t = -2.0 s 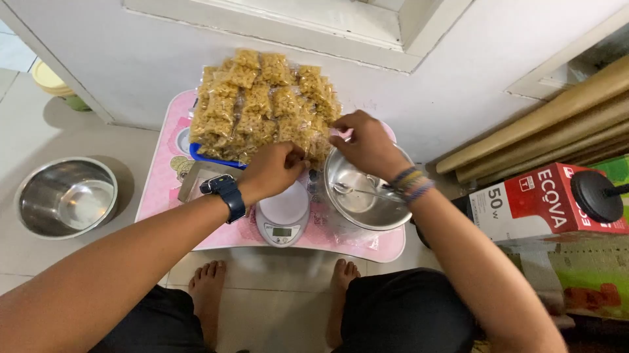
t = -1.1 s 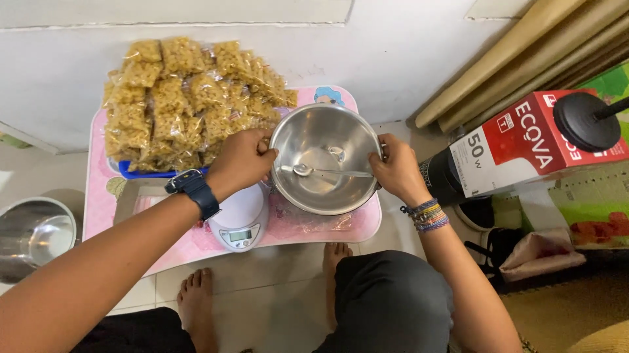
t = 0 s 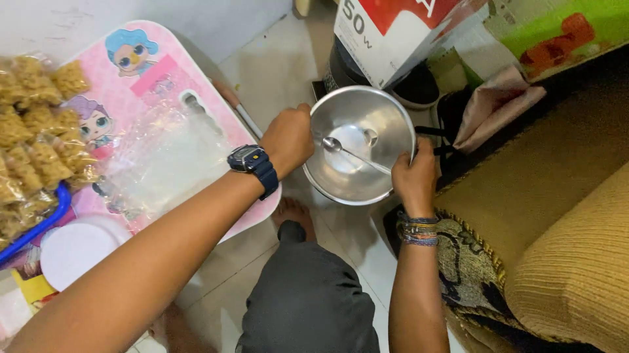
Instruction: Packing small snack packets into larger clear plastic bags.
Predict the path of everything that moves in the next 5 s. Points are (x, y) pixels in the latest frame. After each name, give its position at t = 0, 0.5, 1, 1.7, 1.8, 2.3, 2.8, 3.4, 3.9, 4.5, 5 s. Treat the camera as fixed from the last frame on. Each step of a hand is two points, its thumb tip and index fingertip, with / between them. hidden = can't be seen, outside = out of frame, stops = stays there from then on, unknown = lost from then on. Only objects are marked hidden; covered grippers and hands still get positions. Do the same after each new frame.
steel bowl with a spoon: (359, 145) (344, 149) (345, 147) (415, 266) stops
stack of clear plastic bags: (167, 162) (167, 162) (167, 162) (167, 162) (167, 162) (167, 162) (167, 162) (345, 180) (342, 187) (327, 205) (321, 214)
white digital kitchen scale: (86, 257) (86, 257) (86, 257) (86, 257) (86, 257) (86, 257) (86, 257) (279, 202) (276, 208) (266, 220) (259, 225)
left hand: (304, 129)/(303, 119) (306, 138)/(304, 127) (309, 140)/(303, 125) (327, 138)/(320, 116) (331, 127)/(326, 112) (305, 137)/(300, 114) (296, 162)/(292, 157) (290, 181)/(289, 163) (284, 215)/(298, 183) (272, 220)/(283, 185) (272, 215)/(281, 178)
right hand: (408, 155)/(408, 144) (383, 164)/(387, 156) (383, 164)/(386, 156) (385, 156)/(415, 140) (393, 151)/(422, 136) (365, 116)/(378, 97) (353, 163)/(353, 150) (359, 176)/(376, 145) (352, 184)/(371, 153) (335, 199)/(354, 174) (343, 199)/(351, 178)

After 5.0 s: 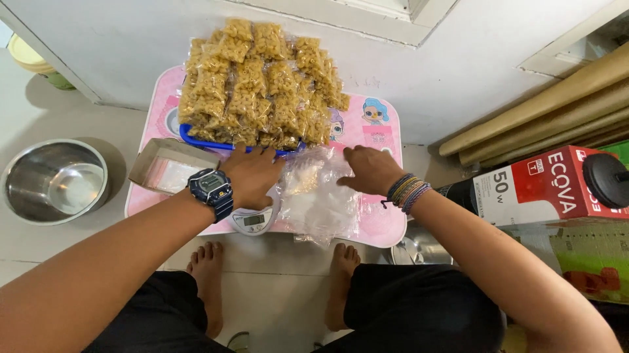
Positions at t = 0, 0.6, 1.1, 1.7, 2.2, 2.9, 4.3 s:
clear plastic zip bag: hidden (314, 169) (311, 164) (300, 134) (302, 138) (304, 138) (310, 150)
left hand: (268, 199)/(277, 161) (299, 188)/(301, 156) (313, 181)/(303, 147) (289, 153)/(286, 152) (291, 155)/(287, 164) (293, 141)/(275, 166) (282, 162)/(312, 154)
right hand: (342, 182)/(350, 160) (331, 181)/(332, 176) (331, 173)/(325, 153) (336, 166)/(330, 145) (342, 154)/(340, 137) (343, 139)/(350, 128) (336, 152)/(333, 137)

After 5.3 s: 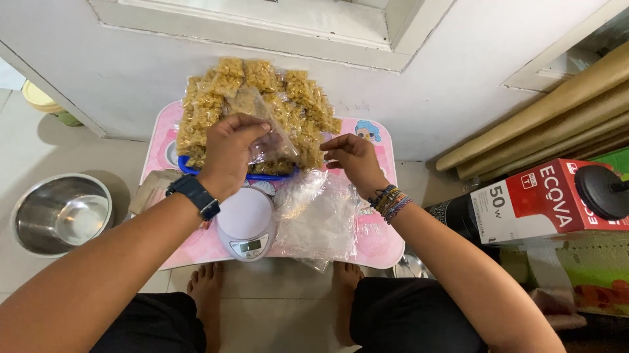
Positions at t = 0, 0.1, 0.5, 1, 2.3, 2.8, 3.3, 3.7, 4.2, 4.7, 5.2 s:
clear plastic zip bag: (261, 126) (261, 124) (264, 126) (268, 122) (288, 148) (282, 143) (287, 142) (289, 141) (292, 143) (296, 146) (298, 149)
small yellow snack packet: (311, 154) (311, 154) (301, 143) (294, 140) (333, 155) (324, 156) (321, 155) (319, 154) (312, 155) (304, 154) (303, 155)
left hand: (269, 126)/(267, 121) (267, 123)/(263, 119) (274, 144)/(272, 129) (284, 138)/(282, 129) (285, 141)/(283, 152) (277, 137)/(271, 152) (299, 148)/(298, 156) (290, 145)/(289, 160) (296, 150)/(295, 156) (297, 148)/(291, 165) (288, 135)/(296, 154)
right hand: (331, 152)/(327, 144) (323, 158)/(320, 149) (296, 145)/(295, 124) (274, 145)/(285, 133) (340, 152)/(336, 140) (330, 155)/(332, 141) (335, 153)/(335, 139) (333, 148)/(333, 137) (325, 150)/(321, 143) (323, 154)/(320, 144) (323, 160)/(319, 143)

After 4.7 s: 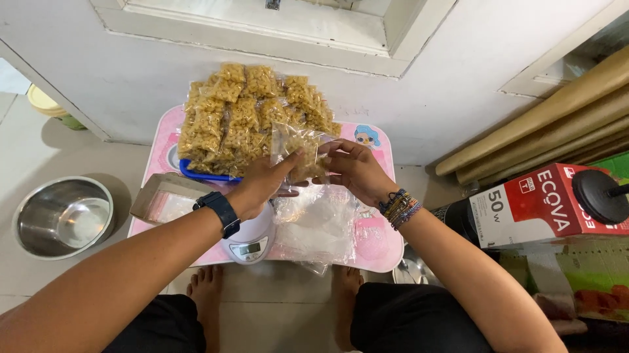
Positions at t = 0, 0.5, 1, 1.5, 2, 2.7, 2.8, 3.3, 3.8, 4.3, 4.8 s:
clear plastic zip bag: (298, 152) (300, 155) (305, 150) (302, 154) (303, 159) (302, 160) (303, 159) (302, 156) (295, 142) (290, 138) (286, 139)
small yellow snack packet: (306, 160) (305, 161) (306, 162) (302, 168) (302, 173) (306, 174) (307, 175) (306, 171) (299, 157) (293, 154) (288, 156)
left hand: (300, 154)/(293, 170) (290, 142)/(298, 160) (294, 149)/(294, 163) (292, 153)/(303, 160) (295, 153)/(307, 155) (302, 167)/(306, 164) (303, 168)/(306, 165) (302, 164)/(307, 160) (294, 159)/(292, 150) (298, 158)/(297, 138) (294, 152)/(293, 137)
right hand: (325, 160)/(322, 149) (324, 165)/(321, 149) (326, 163)/(322, 150) (321, 168)/(317, 157) (318, 173)/(315, 158) (325, 178)/(317, 159) (325, 180)/(317, 164) (325, 174)/(323, 161) (333, 145)/(332, 135) (321, 160)/(317, 151) (300, 164)/(303, 158)

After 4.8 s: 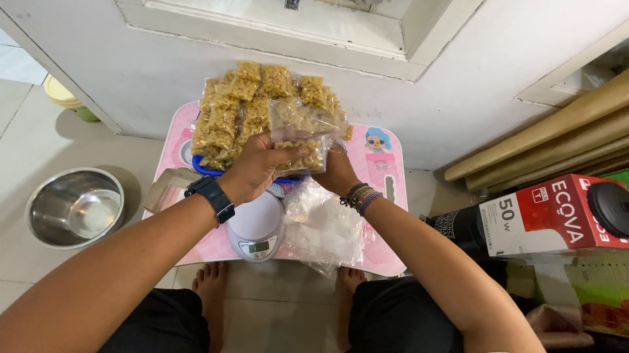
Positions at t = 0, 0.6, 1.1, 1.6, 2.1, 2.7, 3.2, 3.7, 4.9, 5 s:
clear plastic zip bag: (299, 137) (303, 143) (304, 145) (308, 141) (322, 139) (316, 142) (317, 142) (319, 144) (313, 146) (313, 146)
small yellow snack packet: (300, 155) (304, 163) (302, 167) (303, 165) (318, 162) (311, 161) stops
small yellow snack packet: hidden (344, 147) (386, 129) (359, 144) (351, 139) (333, 140) (321, 137) (320, 138) (314, 144) (314, 144)
left hand: (306, 151)/(306, 136) (309, 152)/(312, 143) (307, 142)/(311, 141) (316, 135)/(315, 143) (338, 117)/(330, 141) (313, 116)/(318, 139) (320, 109)/(326, 139) (310, 107)/(327, 134) (311, 119)/(320, 138) (308, 120)/(317, 138)
right hand: (309, 163)/(313, 157) (342, 147)/(343, 144) (386, 135)/(392, 129) (365, 139)/(368, 129) (374, 139)/(365, 132) (356, 140)/(359, 129) (344, 142)/(350, 126) (361, 134)/(361, 133) (345, 144)/(333, 145) (342, 150)/(330, 142)

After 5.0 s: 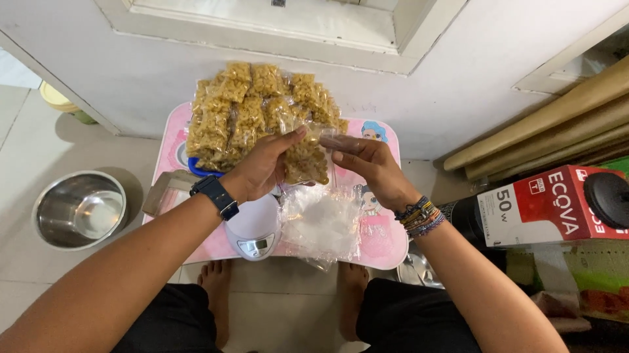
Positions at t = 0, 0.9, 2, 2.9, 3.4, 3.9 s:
clear plastic zip bag: (306, 153) (306, 148) (305, 147) (293, 134) (296, 137) (298, 137)
small yellow snack packet: (306, 171) (305, 169) (306, 169) (296, 157) (299, 161) (300, 162)
small yellow snack packet: (307, 151) (306, 145) (305, 147) (297, 133) stops
left hand: (300, 127)/(310, 144) (308, 133)/(300, 147) (305, 135)/(297, 150) (293, 128)/(289, 131) (299, 138)/(293, 138) (304, 138)/(294, 136)
right hand: (333, 157)/(322, 149) (336, 158)/(328, 140) (338, 159)/(327, 142) (314, 163)/(315, 155) (313, 156)/(313, 148) (309, 150)/(309, 142)

